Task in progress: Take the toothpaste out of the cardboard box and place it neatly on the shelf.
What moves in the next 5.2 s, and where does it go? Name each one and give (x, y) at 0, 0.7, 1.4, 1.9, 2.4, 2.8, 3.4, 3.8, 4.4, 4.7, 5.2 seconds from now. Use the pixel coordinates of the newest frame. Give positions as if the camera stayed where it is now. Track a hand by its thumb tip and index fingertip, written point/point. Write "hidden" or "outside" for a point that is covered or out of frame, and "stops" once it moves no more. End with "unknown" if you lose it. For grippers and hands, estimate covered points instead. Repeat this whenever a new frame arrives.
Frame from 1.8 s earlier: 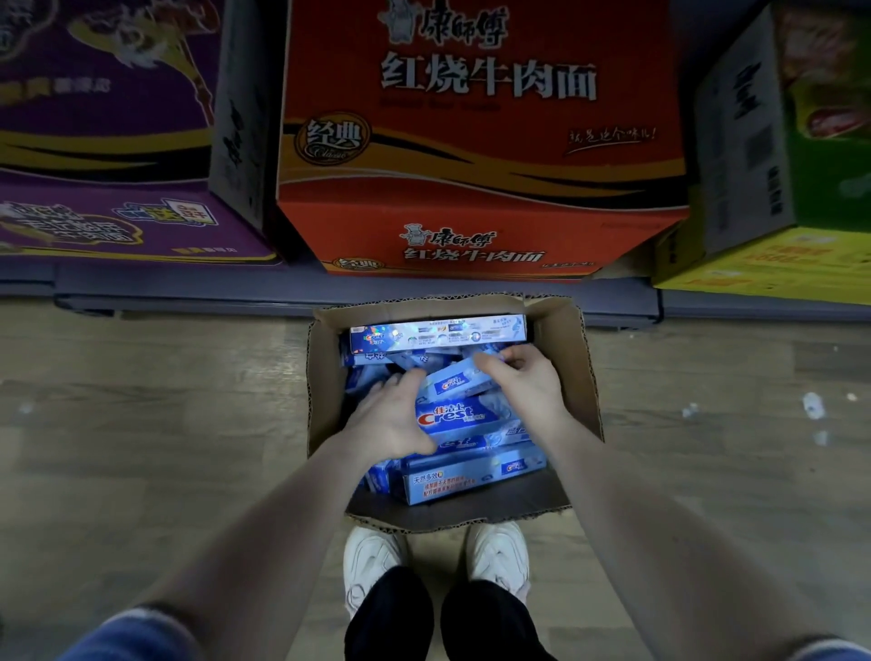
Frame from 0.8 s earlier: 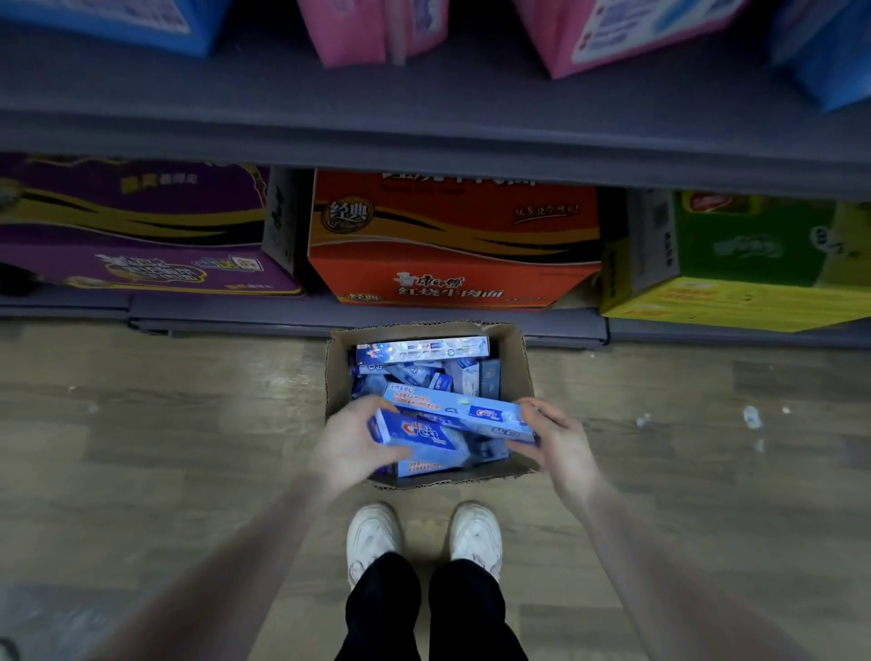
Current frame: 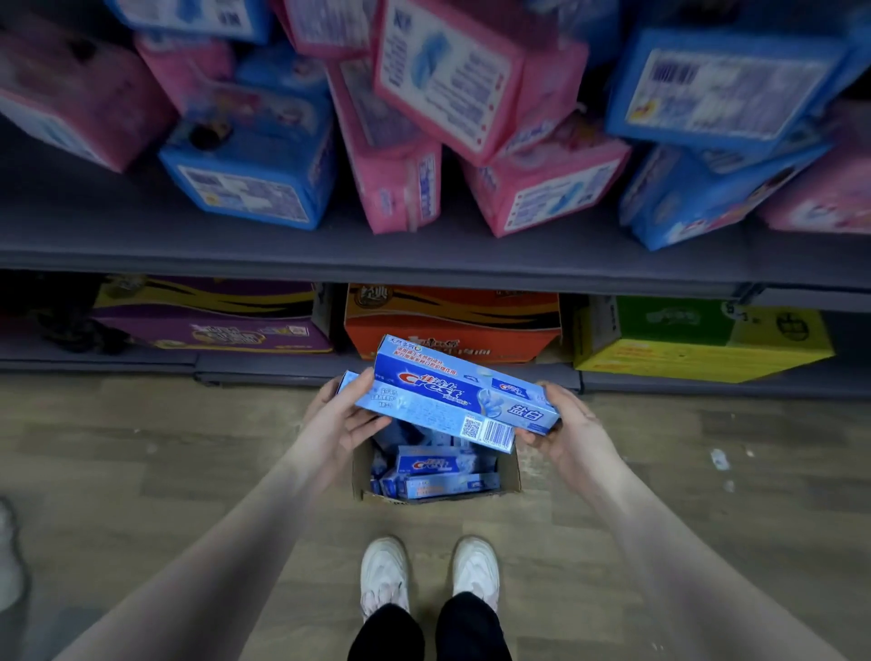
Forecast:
blue Crest toothpaste box: (465, 386) (546, 103) hidden hidden hidden hidden hidden hidden hidden hidden hidden
blue Crest toothpaste box: (429, 414) (432, 212) hidden hidden outside outside outside stops
left hand: (375, 375)/(372, 373) outside/(266, 127) unknown
right hand: (541, 386)/(535, 388) (766, 105)/(712, 119) unknown

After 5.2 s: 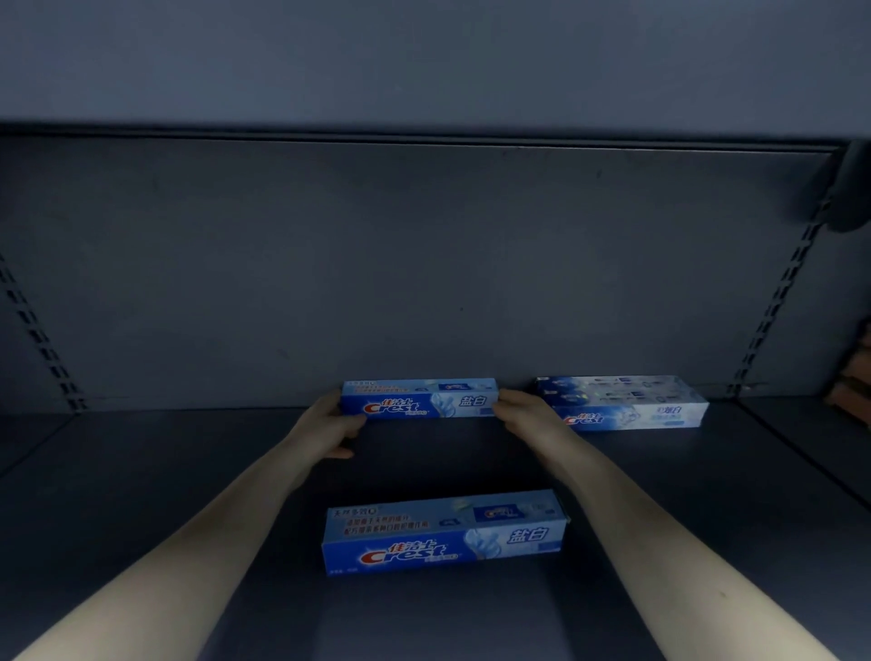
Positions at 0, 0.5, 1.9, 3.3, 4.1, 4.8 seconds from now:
blue Crest toothpaste box: (444, 532) (444, 532) (425, 450) (418, 416) stops
left hand: (365, 414)/(364, 393) (359, 408)/(353, 400) (352, 467)/(348, 422) (371, 433)/(359, 398) (398, 530)/(356, 455) outside
right hand: (490, 408)/(475, 397) (502, 402)/(499, 408) (490, 457)/(495, 430) (482, 403)/(492, 394) (481, 505)/(506, 456) outside

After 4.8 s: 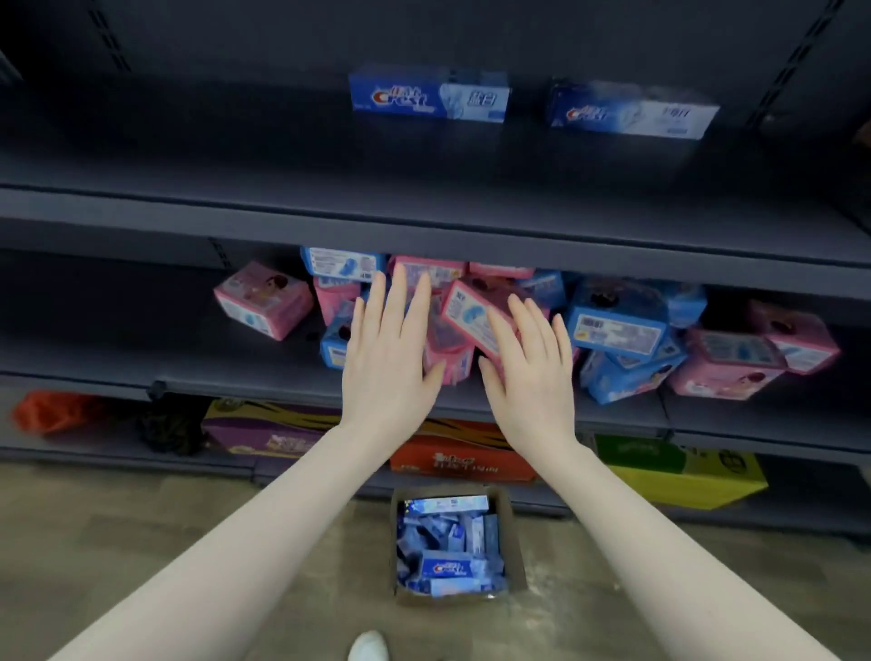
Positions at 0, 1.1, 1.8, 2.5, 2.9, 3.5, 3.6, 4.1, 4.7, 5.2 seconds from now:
blue Crest toothpaste box: (460, 586) (460, 586) (450, 585) (444, 590) (445, 585) (451, 545) (451, 539) (459, 536) (457, 500) (470, 440)
blue Crest toothpaste box: (453, 566) (453, 566) (450, 569) (446, 577) (446, 575) (454, 532) (455, 526) (466, 529) (470, 512) (488, 467)
left hand: (437, 357)/(418, 276) (451, 577)/(429, 535) (449, 593)/(440, 559) (434, 599)/(435, 558) (424, 593)/(434, 565) (414, 562)/(423, 528) (416, 560)/(423, 524) (429, 555)/(439, 519) (453, 524)/(452, 503) (467, 498)/(456, 463)
right hand: (492, 352)/(495, 309) (451, 555)/(460, 522) (449, 598)/(457, 551) (454, 593)/(452, 564) (464, 585)/(448, 556) (499, 526)/(497, 516) (507, 506)/(491, 515) (487, 507)/(482, 507) (491, 475)/(489, 475) (510, 419)/(497, 417)

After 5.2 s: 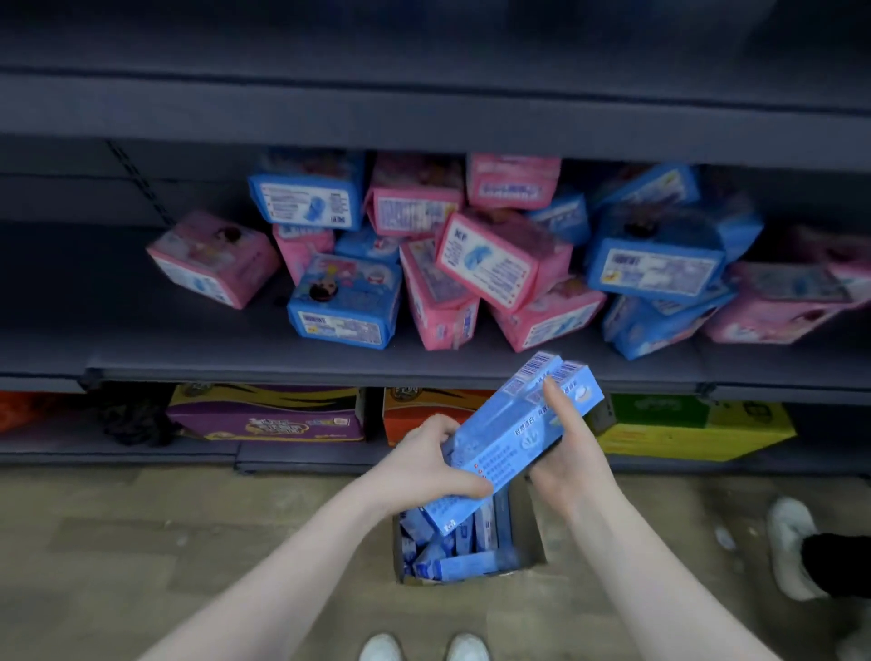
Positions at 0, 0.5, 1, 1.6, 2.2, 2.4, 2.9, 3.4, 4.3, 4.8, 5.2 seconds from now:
blue Crest toothpaste box: (493, 417) (570, 295) (798, 6) outside outside outside outside outside outside outside outside
blue Crest toothpaste box: (514, 447) (579, 358) (719, 227) outside outside outside outside (410, 28) stops
left hand: (491, 490)/(471, 443) (545, 418)/(509, 337) (673, 310)/(597, 168) (642, 18)/outside outside outside outside outside outside outside outside
right hand: (541, 384)/(519, 381) (685, 240)/(599, 249) outside/(691, 94) outside outside outside outside outside outside outside outside

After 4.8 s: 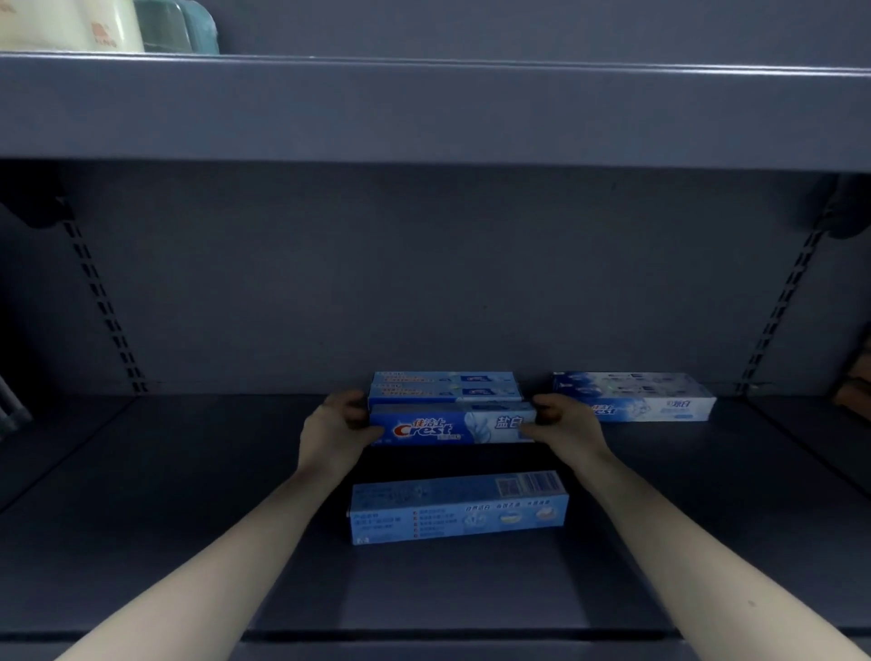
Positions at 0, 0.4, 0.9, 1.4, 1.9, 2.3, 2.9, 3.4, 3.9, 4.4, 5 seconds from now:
blue Crest toothpaste box: (459, 507) (459, 507) (459, 507) (459, 503) (460, 496) (456, 493) (455, 475) (449, 445) (449, 433) stops
left hand: (381, 429)/(370, 396) (379, 429)/(368, 393) (367, 421)/(344, 404) (369, 445)/(355, 490) (378, 468)/(372, 488) (378, 508)/(368, 477) (365, 488)/(359, 452) (373, 451)/(363, 424) (379, 443)/(365, 410) (387, 441)/(375, 401) (401, 449)/(348, 390)
right hand: (517, 428)/(533, 394) (514, 434)/(522, 396) (539, 424)/(547, 402) (545, 442)/(539, 461) (539, 455)/(538, 475) (527, 498)/(535, 450) (525, 493)/(531, 449) (511, 459)/(519, 422) (510, 451)/(518, 410) (506, 453)/(509, 405) (492, 449)/(529, 392)

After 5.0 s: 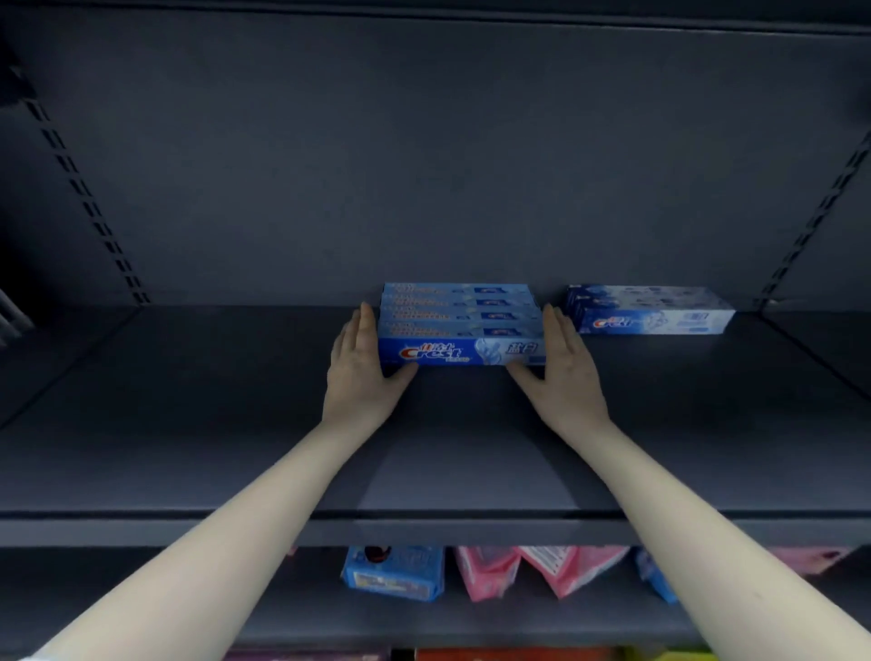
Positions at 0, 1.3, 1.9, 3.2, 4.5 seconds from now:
left hand: (416, 357)/(360, 298) outside outside outside outside
right hand: (509, 357)/(548, 301) outside outside outside outside

